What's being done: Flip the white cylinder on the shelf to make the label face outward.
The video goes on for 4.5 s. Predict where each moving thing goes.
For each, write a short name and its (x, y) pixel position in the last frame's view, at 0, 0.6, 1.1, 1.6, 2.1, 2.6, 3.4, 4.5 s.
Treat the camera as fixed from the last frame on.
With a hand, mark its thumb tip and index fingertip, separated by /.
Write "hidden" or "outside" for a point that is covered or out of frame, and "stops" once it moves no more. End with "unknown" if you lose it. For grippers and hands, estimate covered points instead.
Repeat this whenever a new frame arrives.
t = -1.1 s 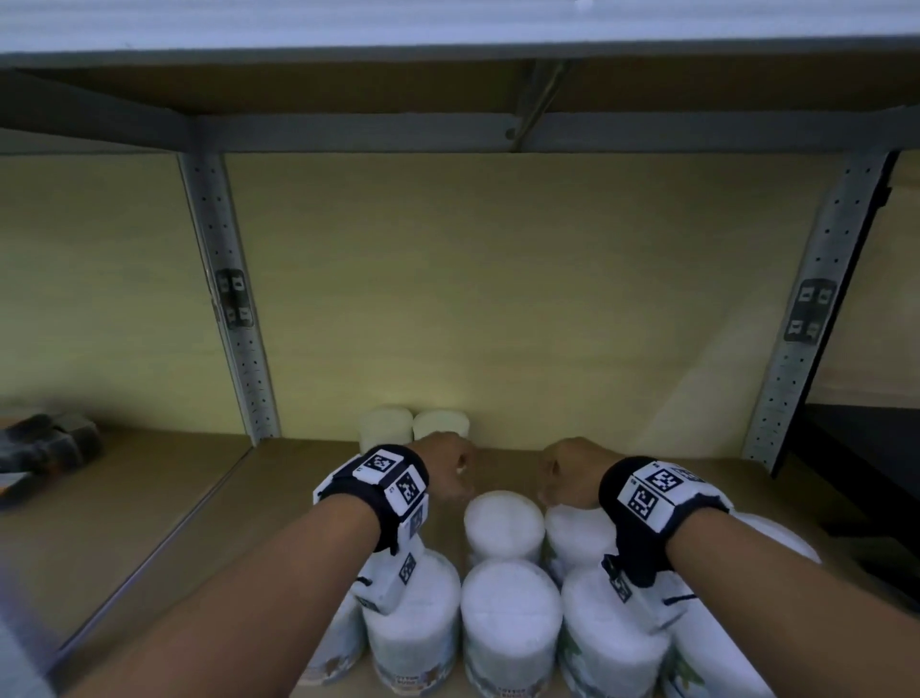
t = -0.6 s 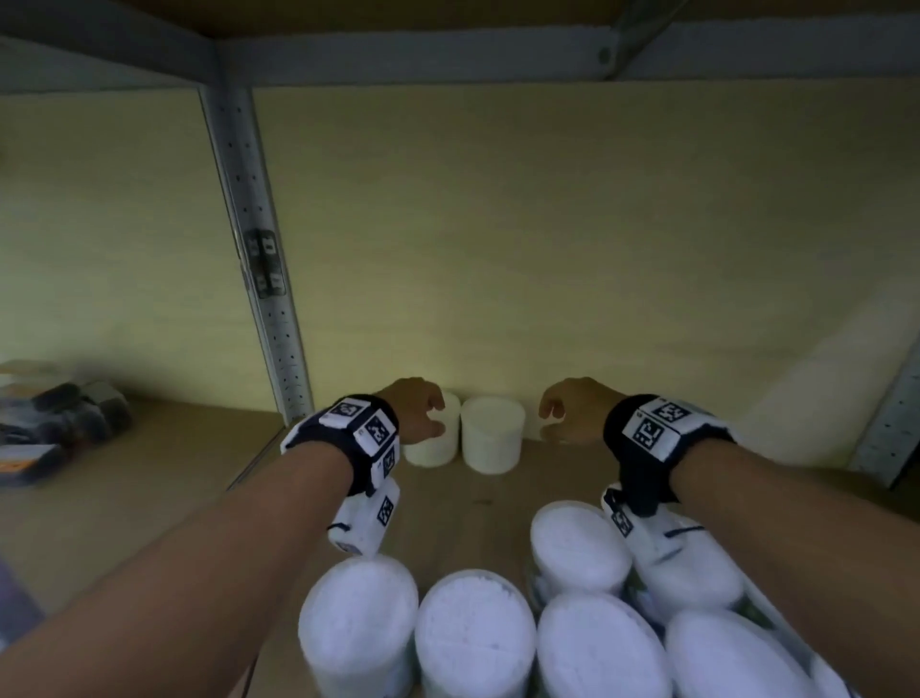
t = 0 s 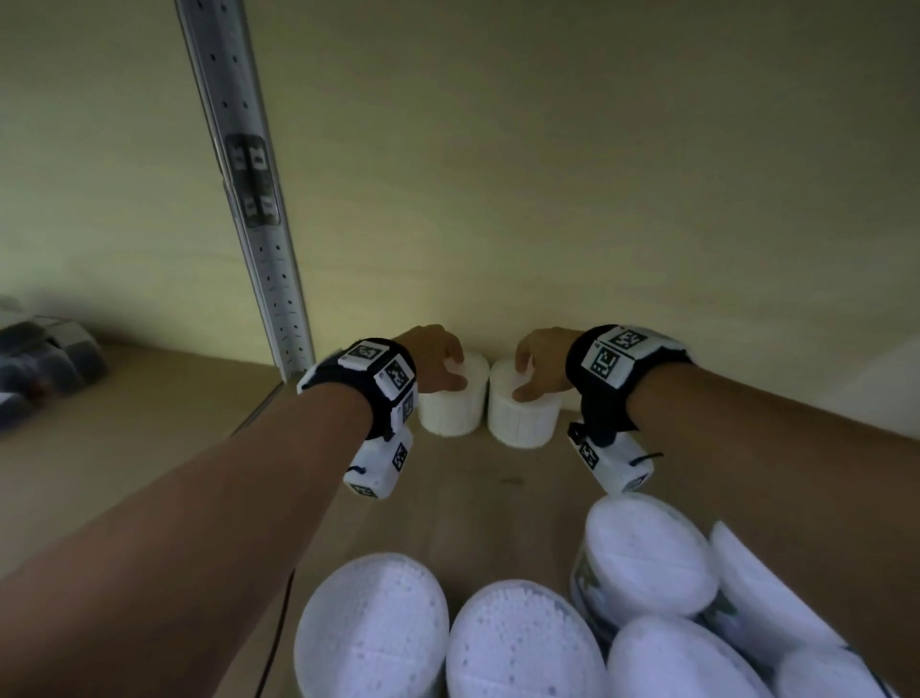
left hand: (465, 375)/(458, 353) (465, 378)/(458, 356) (466, 379)/(459, 357) (465, 379)/(459, 356) (465, 379)/(460, 355) (464, 381)/(458, 357) (463, 382)/(459, 359) (431, 371)/(469, 369)
right hand: (508, 390)/(526, 368) (531, 399)/(519, 369) (504, 378)/(527, 349) (531, 398)/(509, 358) (496, 389)/(524, 364) (533, 395)/(504, 358) (511, 391)/(519, 353) (525, 392)/(510, 353)

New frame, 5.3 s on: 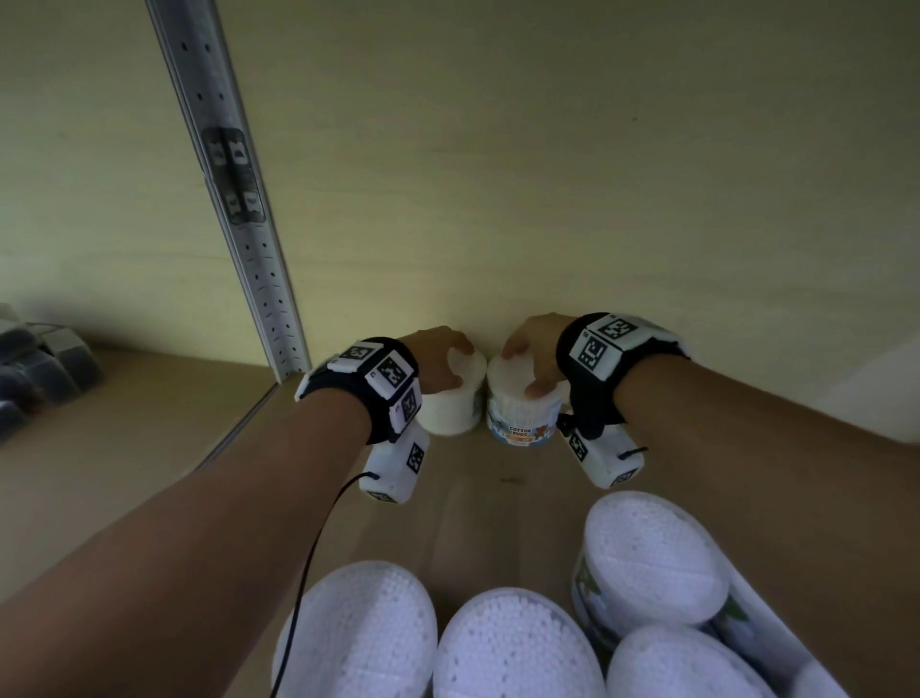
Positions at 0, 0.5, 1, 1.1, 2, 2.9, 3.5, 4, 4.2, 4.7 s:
white cylindrical cotton swab tub: (451, 394) (455, 395) (451, 394) (450, 393) (451, 393) (449, 397) (428, 471) (414, 533) (411, 549) (416, 562)
white cylindrical cotton swab tub: (523, 402) (523, 401) (524, 401) (523, 400) (524, 400) (523, 406) (521, 486) (516, 537) (516, 554) (520, 557)
left hand: (458, 378)/(466, 346) (477, 371)/(451, 345) (441, 368)/(472, 346) (437, 360)/(467, 340) (456, 366)/(466, 340) (463, 383)/(462, 356) (449, 457)/(453, 412) (430, 526)/(443, 463) (427, 541)/(438, 476) (464, 509)/(463, 453)
right hand: (520, 383)/(505, 345) (521, 377)/(506, 341) (523, 372)/(512, 343) (521, 372)/(511, 343) (523, 378)/(508, 343) (522, 381)/(517, 355) (522, 460)/(497, 409) (511, 574)/(480, 470) (521, 574)/(494, 481) (548, 541)/(542, 488)

